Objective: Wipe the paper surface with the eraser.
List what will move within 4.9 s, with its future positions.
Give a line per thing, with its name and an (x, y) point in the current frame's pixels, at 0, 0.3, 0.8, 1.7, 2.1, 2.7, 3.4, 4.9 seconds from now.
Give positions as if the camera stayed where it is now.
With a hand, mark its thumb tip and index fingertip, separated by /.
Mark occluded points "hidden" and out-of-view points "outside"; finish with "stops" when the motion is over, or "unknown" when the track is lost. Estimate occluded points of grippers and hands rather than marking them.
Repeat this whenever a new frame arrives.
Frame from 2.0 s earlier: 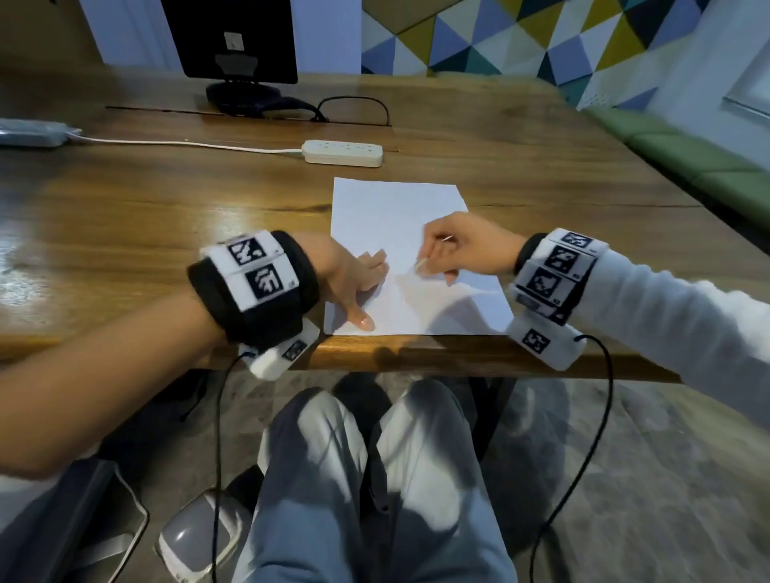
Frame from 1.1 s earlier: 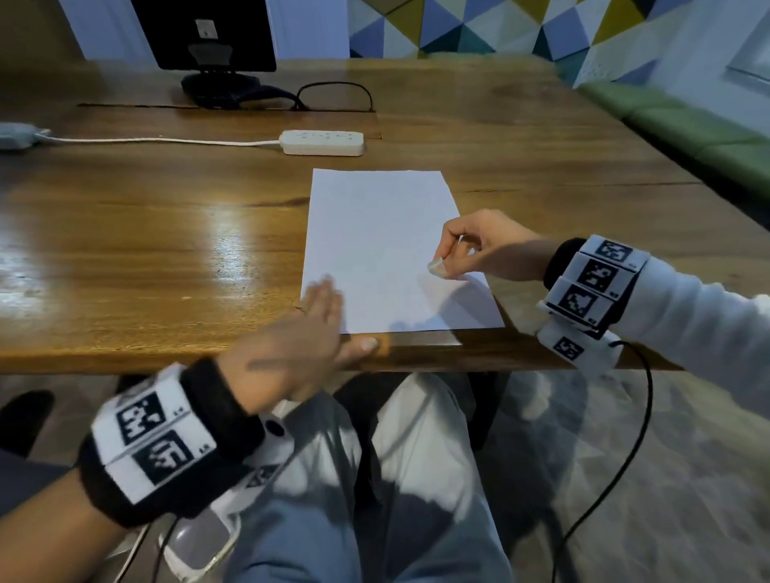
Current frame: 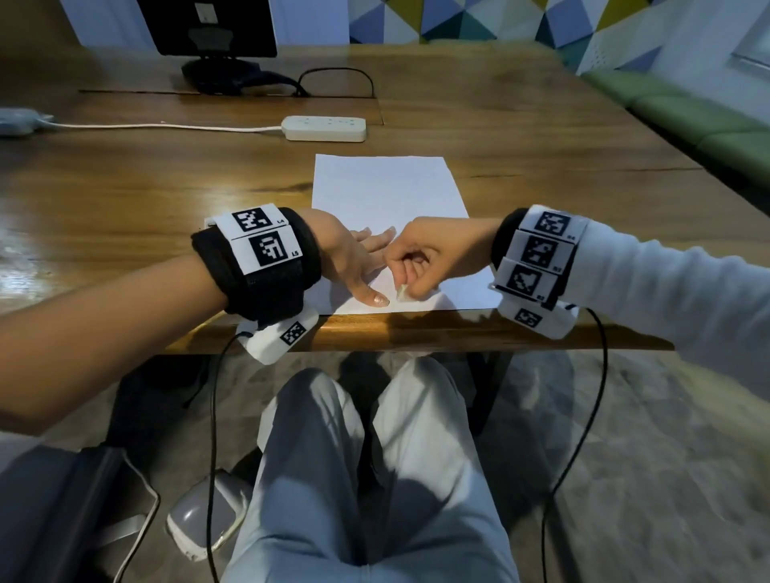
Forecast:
white paper sheet: (387, 224) (387, 224) (387, 224) (387, 224) (387, 224) (398, 226) (436, 226) (436, 226)
small white eraser: (403, 293) (413, 265) (423, 288) (431, 280) (429, 268) (429, 230) (453, 250) (448, 287)
left hand: (385, 305)/(395, 251) (384, 304)/(395, 244) (382, 306)/(392, 241) (379, 308)/(399, 242) (382, 306)/(402, 241) (386, 309)/(402, 248) (476, 341)/(480, 280) (424, 298)/(422, 250)
right hand: (405, 291)/(406, 286) (411, 272)/(413, 268) (420, 289)/(424, 283) (429, 281)/(434, 276) (430, 273)/(431, 267) (423, 236)/(432, 231) (449, 251)/(454, 246) (447, 289)/(444, 285)

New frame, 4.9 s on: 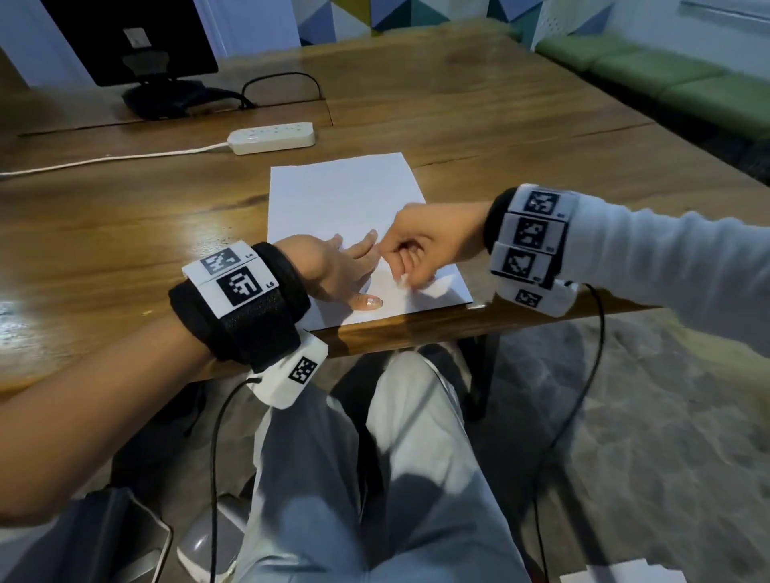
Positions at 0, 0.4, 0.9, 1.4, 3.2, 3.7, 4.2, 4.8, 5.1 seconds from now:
small white eraser: (405, 281) (409, 285) (422, 293) (410, 267) (429, 267) (435, 267) (438, 259) (416, 264) (429, 280)
left hand: (382, 297)/(377, 248) (368, 305)/(384, 252) (357, 302)/(384, 256) (373, 300)/(388, 242) (398, 299)/(406, 242) unknown
right hand: (404, 284)/(401, 280) (409, 285)/(408, 278) (422, 290)/(418, 286) (411, 269)/(408, 265) (430, 270)/(429, 264) (433, 270)/(433, 264) (436, 266)/(437, 260) (419, 269)/(416, 264) (425, 288)/(426, 280)

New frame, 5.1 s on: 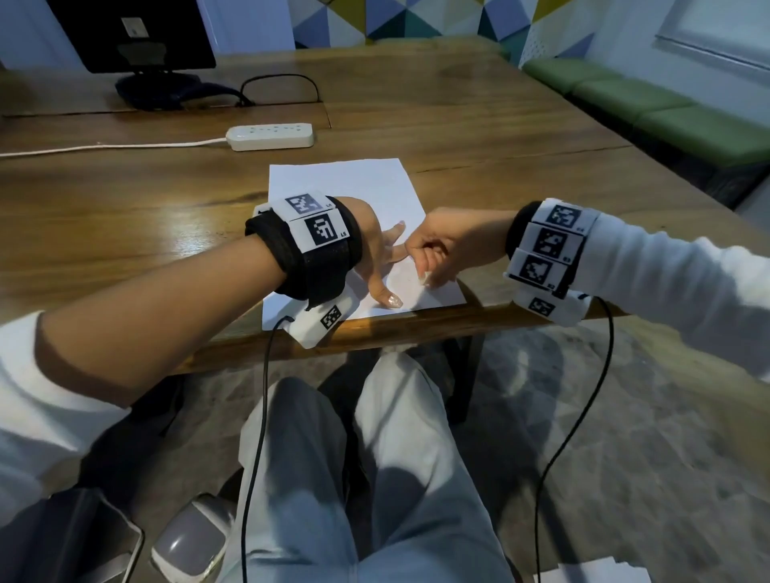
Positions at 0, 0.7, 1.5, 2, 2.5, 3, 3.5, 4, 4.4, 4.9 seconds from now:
small white eraser: (426, 280) (430, 274) (433, 228) (437, 227) (436, 226) (437, 225) (436, 221) (438, 220) (385, 212) (384, 210)
left hand: (387, 295)/(400, 242) (395, 301)/(411, 234) (475, 336)/(451, 278) (386, 310)/(330, 270) unknown
right hand: (422, 288)/(424, 280) (426, 281)/(430, 275) (429, 228)/(434, 226) (436, 227)/(438, 226) (428, 228)/(434, 223) (436, 229)/(439, 222) (427, 222)/(436, 219) (435, 223)/(437, 218) (382, 214)/(387, 207) (381, 212)/(386, 203)

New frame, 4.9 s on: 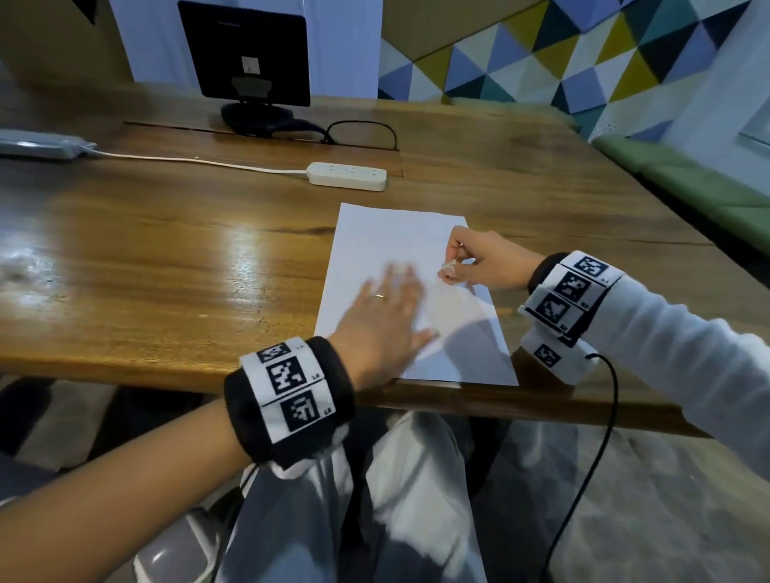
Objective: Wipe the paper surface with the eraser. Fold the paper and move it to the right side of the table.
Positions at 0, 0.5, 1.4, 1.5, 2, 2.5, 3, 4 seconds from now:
white paper sheet: (407, 290) (407, 290) (394, 287) (393, 288) (392, 282) (393, 271) (391, 274) (535, 301)
small white eraser: (448, 270) (479, 269) hidden hidden hidden hidden hidden hidden
left hand: (433, 327)/(418, 274) (372, 332)/(335, 290) (406, 356)/(350, 288) (416, 373)/(355, 289) (437, 366)/(381, 276) (416, 320)/(421, 305) (407, 337)/(418, 290) (497, 420)/(478, 377)
right hand: (443, 271)/(452, 264) (472, 267)/(481, 276) (426, 259)/(430, 260) (420, 261)/(428, 261) (427, 262)/(435, 260) (462, 251)/(471, 252) (444, 254)/(454, 255) (585, 299)/(597, 303)

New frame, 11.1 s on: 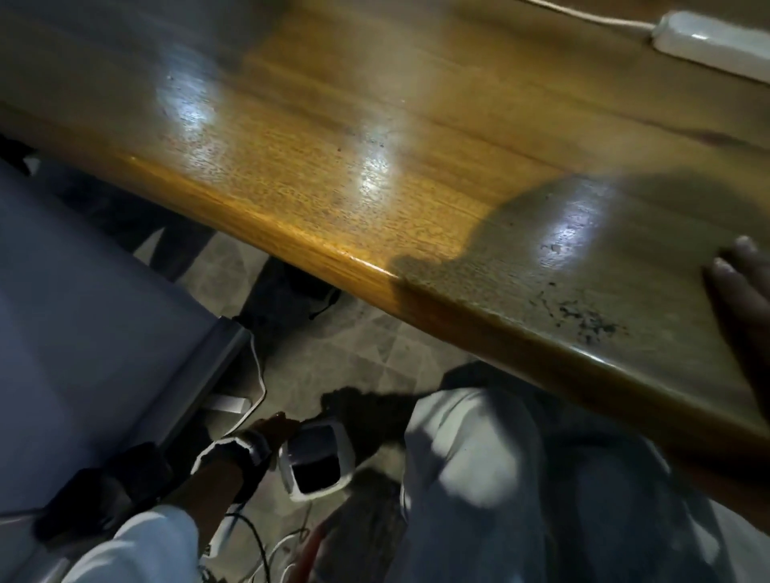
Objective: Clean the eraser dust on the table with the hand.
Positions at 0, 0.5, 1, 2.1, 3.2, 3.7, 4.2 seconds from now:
small white bin with gray swing lid: hidden hidden hidden (413, 453) (397, 474) (340, 437) hidden

